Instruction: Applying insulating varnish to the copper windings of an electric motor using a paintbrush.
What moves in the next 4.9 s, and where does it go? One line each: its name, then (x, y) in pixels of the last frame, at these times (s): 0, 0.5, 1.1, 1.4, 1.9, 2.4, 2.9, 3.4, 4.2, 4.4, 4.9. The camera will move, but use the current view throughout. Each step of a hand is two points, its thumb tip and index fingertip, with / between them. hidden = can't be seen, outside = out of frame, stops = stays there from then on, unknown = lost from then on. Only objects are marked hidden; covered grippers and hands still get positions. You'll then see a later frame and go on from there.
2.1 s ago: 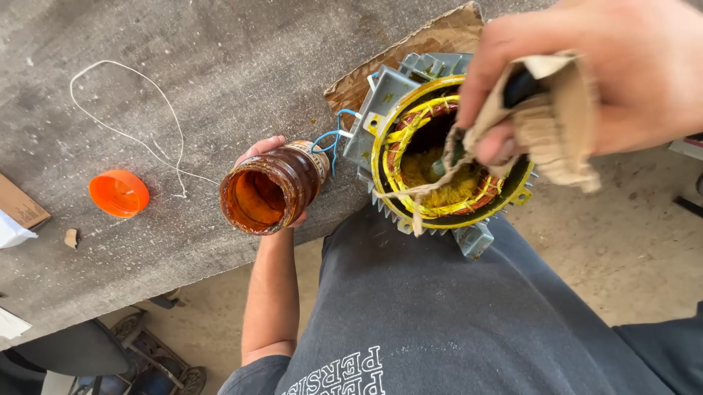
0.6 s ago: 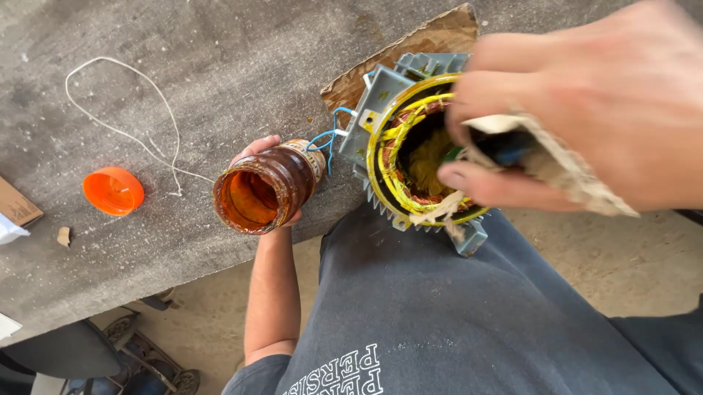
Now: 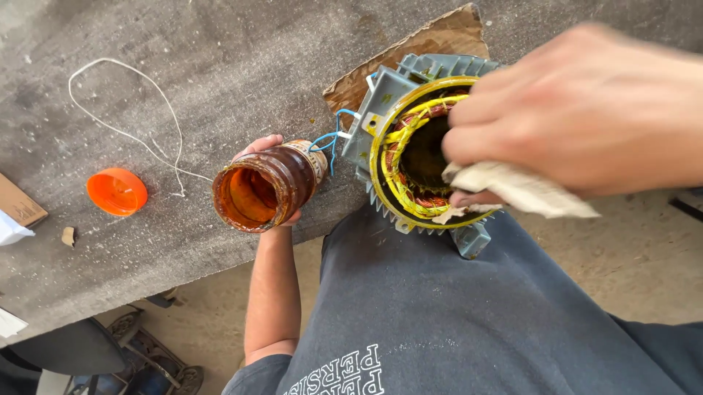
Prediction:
open jar of amber varnish: (269, 185) (273, 189) (282, 192) (275, 192) (283, 192) (288, 166) (292, 185) (290, 192) stops
green-handled paintbrush: hidden hidden hidden hidden hidden hidden hidden hidden hidden (477, 180) (495, 187)
torn, crumpled cardboard strip: (516, 189) (521, 198) (488, 201) (462, 207) (466, 207) (451, 162) (460, 145) (518, 177) (472, 171) (546, 190) (570, 207)
left hand: (313, 201)/(281, 146) (308, 197)/(279, 143) (307, 206)/(281, 151) (301, 205)/(280, 149) (296, 185)/(279, 143) (325, 194)/(266, 137) (318, 211)/(275, 156) (312, 219)/(273, 162) (313, 219)/(272, 165) (302, 180)/(275, 159) (290, 176)/(271, 161)
right hand: (464, 204)/(497, 167) (470, 209)/(492, 180) (463, 155)/(463, 149) (448, 160)/(487, 183) (478, 161)/(490, 184) (475, 147)/(446, 148) (453, 156)/(457, 142) (508, 187)/(500, 168) (459, 168)/(456, 155) (507, 183)/(503, 170) (545, 197)/(524, 185)

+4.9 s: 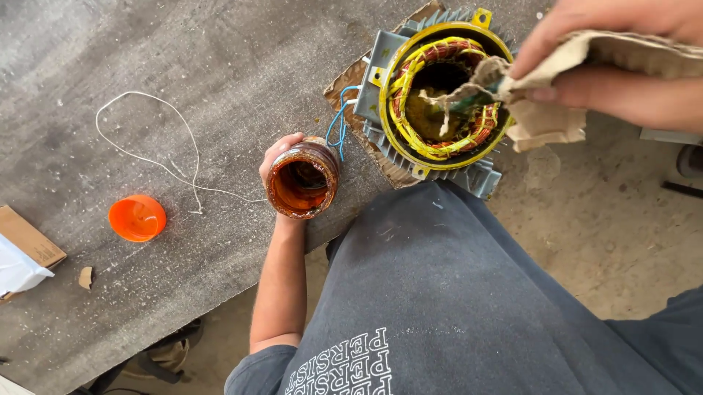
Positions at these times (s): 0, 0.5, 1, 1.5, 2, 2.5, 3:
green-handled paintbrush: (489, 93) (512, 109) (522, 115) (562, 146) (565, 132) (534, 160) (539, 90)
torn, crumpled cardboard strip: (555, 88) (589, 117) (605, 130) (643, 171) (661, 162) (591, 215) (580, 173)
left hand: (302, 165)/(284, 150) (305, 163)/(285, 147) (310, 164)/(289, 147) (308, 162)/(291, 145) (327, 201)/(291, 144) (321, 211)/(308, 148) (316, 209)/(293, 145)
right hand: (532, 88)/(512, 82) (583, 124)/(574, 93) (595, 135)/(583, 108) (691, 191)/(667, 151) (677, 158)/(658, 137) (618, 225)/(592, 226) (601, 184)/(590, 172)

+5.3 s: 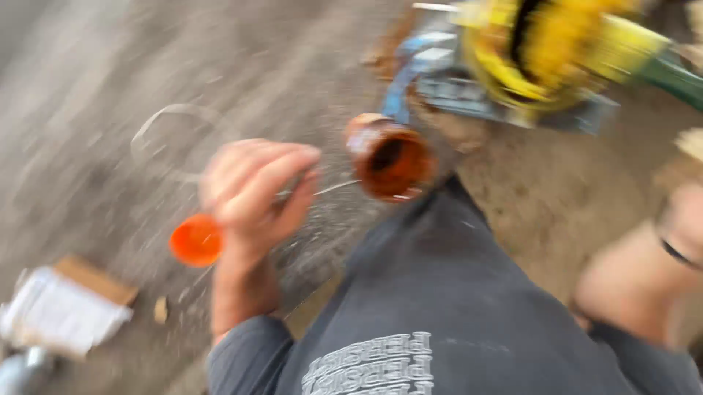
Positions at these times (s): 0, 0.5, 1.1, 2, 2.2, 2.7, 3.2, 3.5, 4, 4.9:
open jar of amber varnish: (388, 159) (388, 159) (388, 159) (388, 159) (388, 159) (388, 159) (388, 159) (388, 159) (379, 168) (448, 177)
green-handled paintbrush: (654, 66) (666, 127) (612, 92) outside (689, 62) (684, 35) (684, 86) (682, 49) (653, 24) (536, 205)
torn, crumpled cardboard strip: (687, 159) outside outside outside outside outside outside outside outside hidden
left hand: (313, 164)/(315, 158) (692, 138)/(663, 138) outside (671, 86)/outside (665, 89)/outside (661, 64)/outside (692, 72)/outside (500, 114)/(540, 50) (399, 200)/(357, 127) (448, 200)/(429, 136)
right hand: (680, 177)/(693, 176) outside outside outside outside outside (662, 143)/(695, 45) outside outside (572, 240)/(578, 216)

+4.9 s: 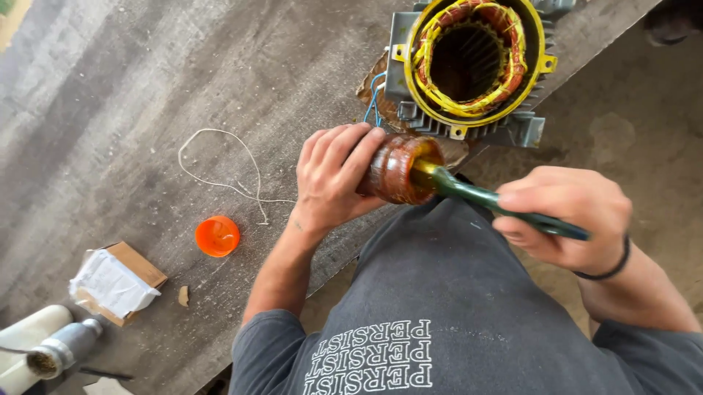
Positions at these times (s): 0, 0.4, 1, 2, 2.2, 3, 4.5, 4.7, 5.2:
open jar of amber varnish: (400, 169) (409, 173) (413, 174) (408, 153) (412, 155) (430, 164) (322, 176) stops
green-handled paintbrush: (472, 193) (467, 189) (458, 193) (460, 192) (482, 171) (550, 168) (620, 125) (577, 135) (573, 121)
left hand: (402, 190)/(384, 135) (405, 192)/(385, 138) (403, 184)/(381, 140) (411, 165)/(371, 126) (403, 161)/(378, 129) (431, 195)/(399, 130) (340, 198)/(308, 146) stops
right hand: (503, 225)/(508, 204) (500, 221)/(516, 195) (478, 220)/(481, 200) (484, 237)/(525, 222) (540, 189)/(548, 170) (599, 179)/(591, 157) (701, 134)/(662, 150) (637, 137)/(632, 133) (580, 131)/(590, 139)

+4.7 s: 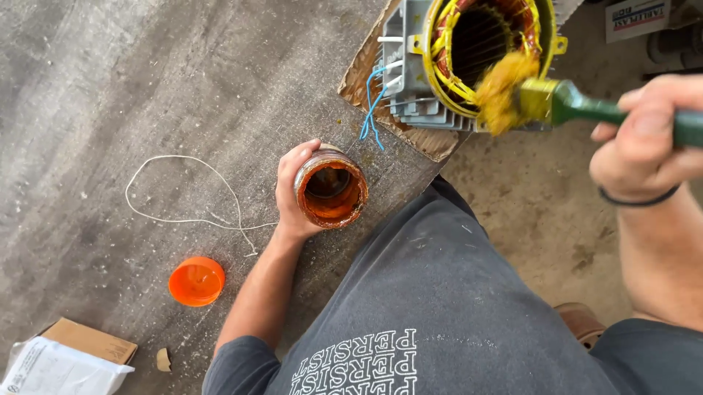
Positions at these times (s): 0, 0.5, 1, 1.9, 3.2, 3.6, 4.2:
green-handled paintbrush: (593, 109) (597, 96) (617, 102) (618, 85) (488, 69) outside outside
right hand: (663, 105)/(642, 101) (615, 105)/(609, 111) (652, 112)/(625, 122) (666, 97)/(645, 100) (488, 95)/(498, 81) outside outside

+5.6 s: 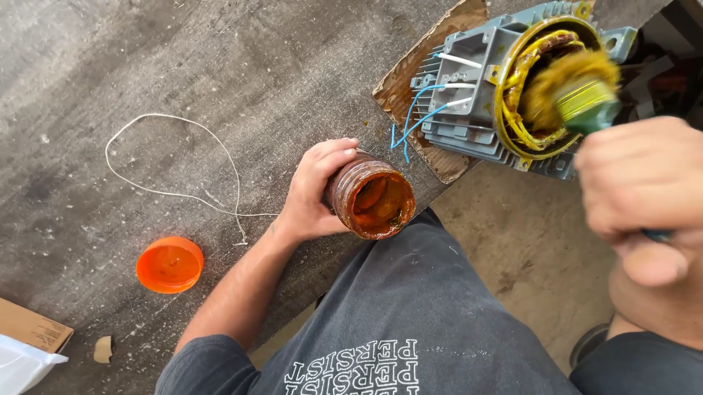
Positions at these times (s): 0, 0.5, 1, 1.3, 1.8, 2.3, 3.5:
green-handled paintbrush: (595, 123) (526, 120) (522, 127) (553, 111) (524, 135) (516, 162) (570, 161)
right hand: (661, 278)/(612, 236) (482, 270)/(517, 235) (474, 271)/(515, 241) (497, 242)/(544, 225) (469, 243)/(507, 231) (489, 274)/(524, 254) (581, 293)/(555, 269)

